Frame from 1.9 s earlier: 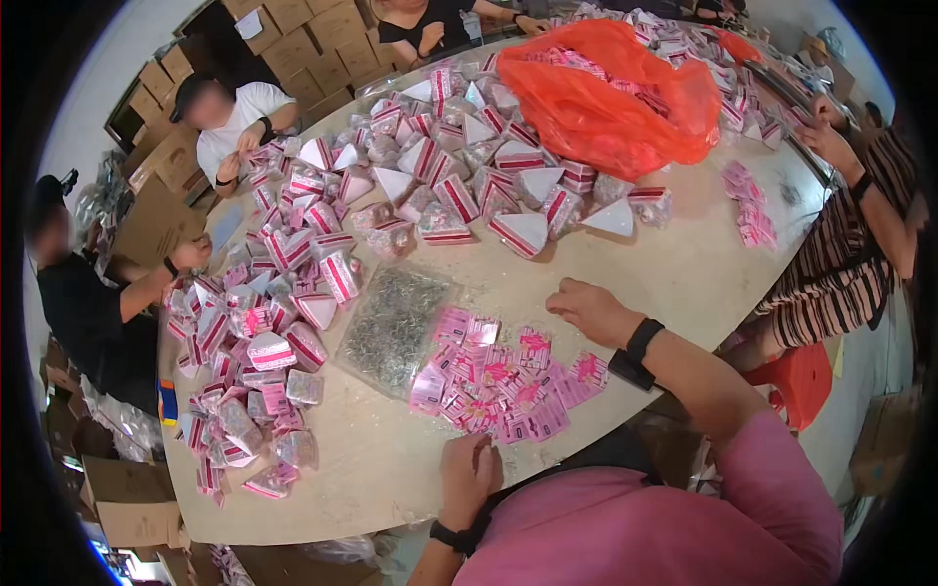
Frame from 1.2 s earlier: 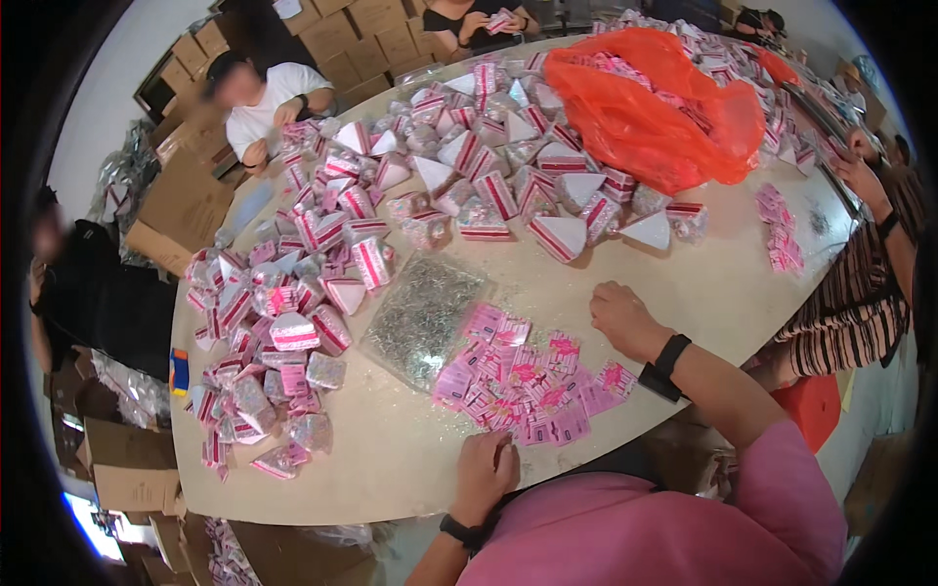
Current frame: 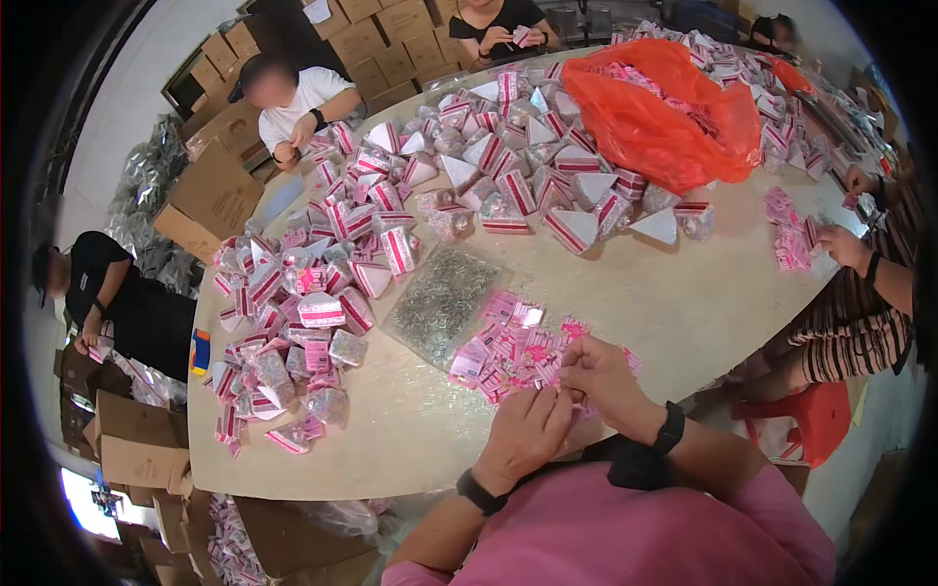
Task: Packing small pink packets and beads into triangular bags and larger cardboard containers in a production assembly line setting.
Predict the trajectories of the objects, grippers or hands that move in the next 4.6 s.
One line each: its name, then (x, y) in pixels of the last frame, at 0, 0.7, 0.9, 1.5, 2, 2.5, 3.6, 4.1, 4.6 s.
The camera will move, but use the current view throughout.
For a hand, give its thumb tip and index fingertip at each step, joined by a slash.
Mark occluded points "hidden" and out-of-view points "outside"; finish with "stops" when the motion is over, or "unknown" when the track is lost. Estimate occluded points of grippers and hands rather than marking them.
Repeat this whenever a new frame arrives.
small pink paper tag: hidden hidden hidden hidden hidden hidden (596, 325) (568, 289) (541, 317)
left hand: (560, 411)/(566, 393) (534, 385)/(533, 387) (513, 373)/(509, 379) (429, 339)/(421, 327) (512, 296)/(506, 284) (610, 375)/(613, 349) (594, 325)/(587, 323) (555, 291)/(553, 295) (548, 333)/(549, 325)
right hand: (559, 371)/(563, 368) (554, 376)/(552, 369) (561, 370)/(562, 367) (600, 373)/(602, 374) (650, 345)/(651, 344) (663, 343)/(662, 343) (629, 358)/(629, 358) (600, 370)/(601, 367) (612, 343)/(612, 343)

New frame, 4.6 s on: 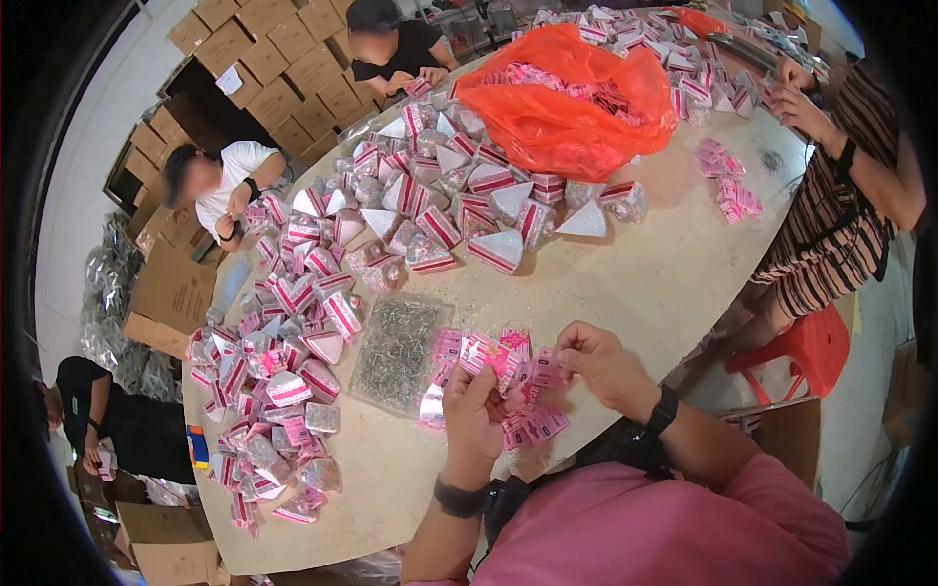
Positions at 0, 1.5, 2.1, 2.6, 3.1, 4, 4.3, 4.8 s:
triangular glitter pouch with pink stripe: (497, 251) (497, 251) (497, 251) (497, 251) (497, 251) (497, 248) (497, 257) (535, 295)
small pink paper tag: (478, 353) (495, 389) (512, 418) (518, 429) (523, 428) (629, 395) stops
left hand: (488, 366)/(489, 357) (507, 403)/(492, 378) (511, 423)/(503, 417) (513, 405)/(512, 423) (518, 405)/(516, 423) (493, 249)/(483, 259) (503, 249)/(486, 245) (532, 302)/(511, 265)
right hand: (557, 358)/(558, 357) (520, 381)/(519, 386) (516, 408)/(516, 410) (525, 420)/(526, 411) (532, 413)/(522, 401) (607, 350)/(601, 359) stops

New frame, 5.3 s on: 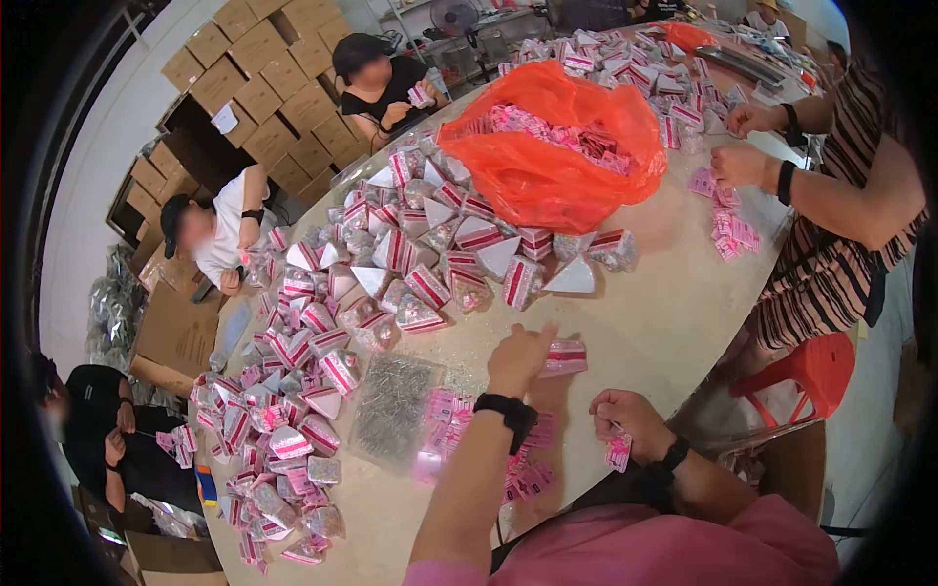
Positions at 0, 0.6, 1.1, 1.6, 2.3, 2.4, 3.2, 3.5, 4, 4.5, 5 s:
triangular glitter pouch with pink stripe: (561, 357) (522, 414) (414, 484) (406, 498) (404, 498) (404, 499) (407, 490) (411, 491) (413, 491) (293, 486) hidden
small pink paper tag: (619, 451) (622, 450) (479, 495) hidden hidden hidden hidden hidden hidden (324, 478) hidden
left hand: (553, 338)/(522, 337) (499, 403)/(506, 383) (448, 486)/(391, 450) (442, 492)/(410, 456) (426, 486)/(423, 461) (426, 486)/(423, 461) (442, 483)/(410, 459) (442, 481)/(415, 461) (457, 479)/(418, 460) (307, 487)/(300, 471) (427, 501)/(418, 487)
right hand: (600, 409)/(592, 414) (600, 409)/(593, 412) (474, 494)/(467, 482) (457, 491)/(448, 485) (453, 489)/(450, 484) (453, 489)/(450, 484) (459, 483)/(454, 480) (460, 480)/(456, 477) (463, 482)/(459, 466) (481, 463)/(481, 453) (523, 442)/(522, 439)

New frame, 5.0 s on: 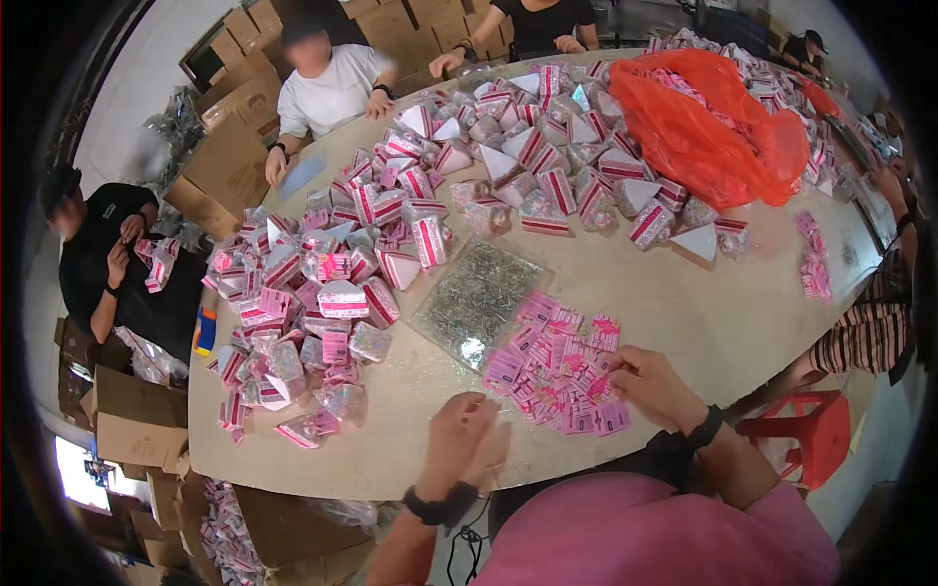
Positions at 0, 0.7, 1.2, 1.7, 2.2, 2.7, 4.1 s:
left hand: (481, 412)/(474, 394) (530, 413)/(515, 385) (538, 416)/(521, 396) (547, 419)/(525, 392) (504, 402)/(487, 381) (484, 376)/(491, 389) (547, 417)/(524, 372)
right hand: (612, 376)/(609, 374) (507, 301)/(509, 302) (488, 303)/(487, 302) (494, 285)/(497, 278) (493, 311)/(493, 313) (515, 368)/(512, 365) (572, 367)/(567, 372)

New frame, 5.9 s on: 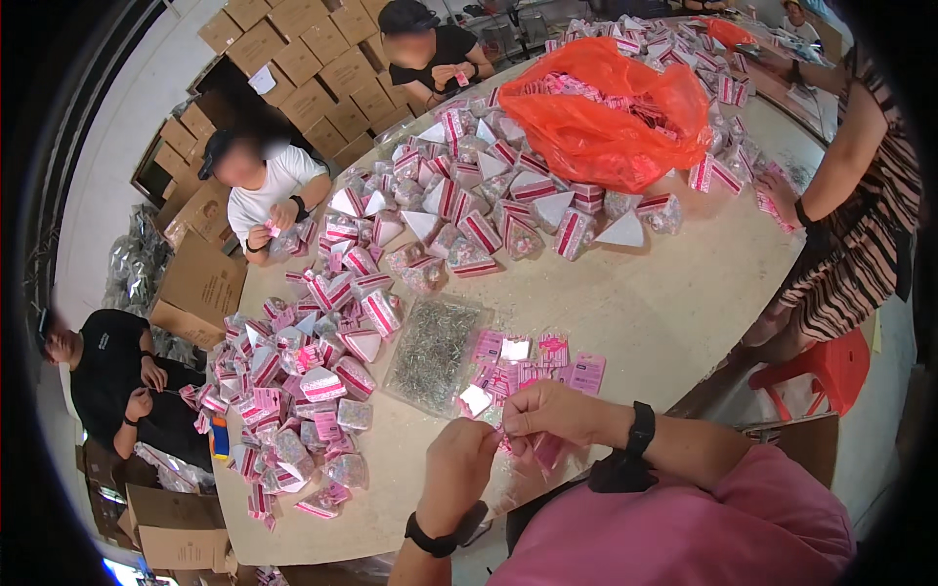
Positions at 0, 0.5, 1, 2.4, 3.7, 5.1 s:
triangular glitter pouch with pink stripe: (471, 258) (471, 258) (471, 258) (512, 266) (450, 371) (452, 374)
small pink paper tag: (507, 438) (510, 440) (554, 389) (633, 346) hidden hidden
left hand: (494, 436)/(489, 429) (496, 415)/(502, 430) (495, 348)/(496, 360) (518, 274)/(494, 250) (470, 387)/(430, 355) (486, 384)/(431, 358)
right hand: (504, 426)/(511, 435) (507, 424)/(508, 411) (556, 381)/(553, 380) (627, 340)/(622, 341) (510, 378)/(503, 370) (508, 375)/(498, 358)

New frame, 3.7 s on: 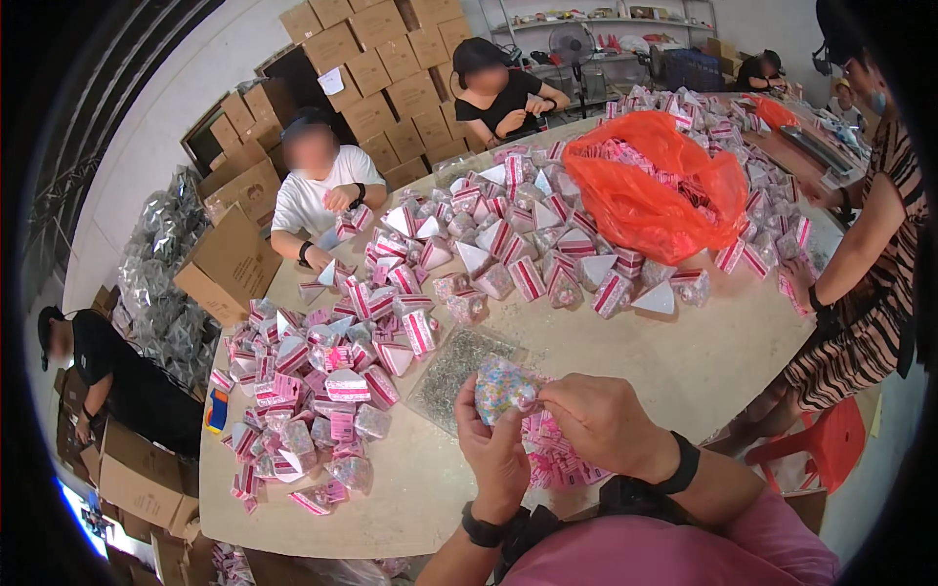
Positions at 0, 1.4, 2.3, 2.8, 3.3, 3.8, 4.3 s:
triangular glitter pouch with pink stripe: (504, 390) (499, 394) (286, 370) hidden hidden hidden hidden
left hand: (512, 409)/(476, 376) (523, 411)/(475, 379) (274, 389)/(275, 387) (456, 401)/(450, 396) (440, 388)/(434, 392) (441, 374)/(438, 371) (438, 376)/(444, 381)
right hand: (553, 405)/(549, 397) (547, 404)/(542, 388) (547, 420)/(544, 415) (555, 434)/(554, 435) (558, 433)/(555, 438) (563, 436)/(562, 440) (554, 433)/(552, 432)

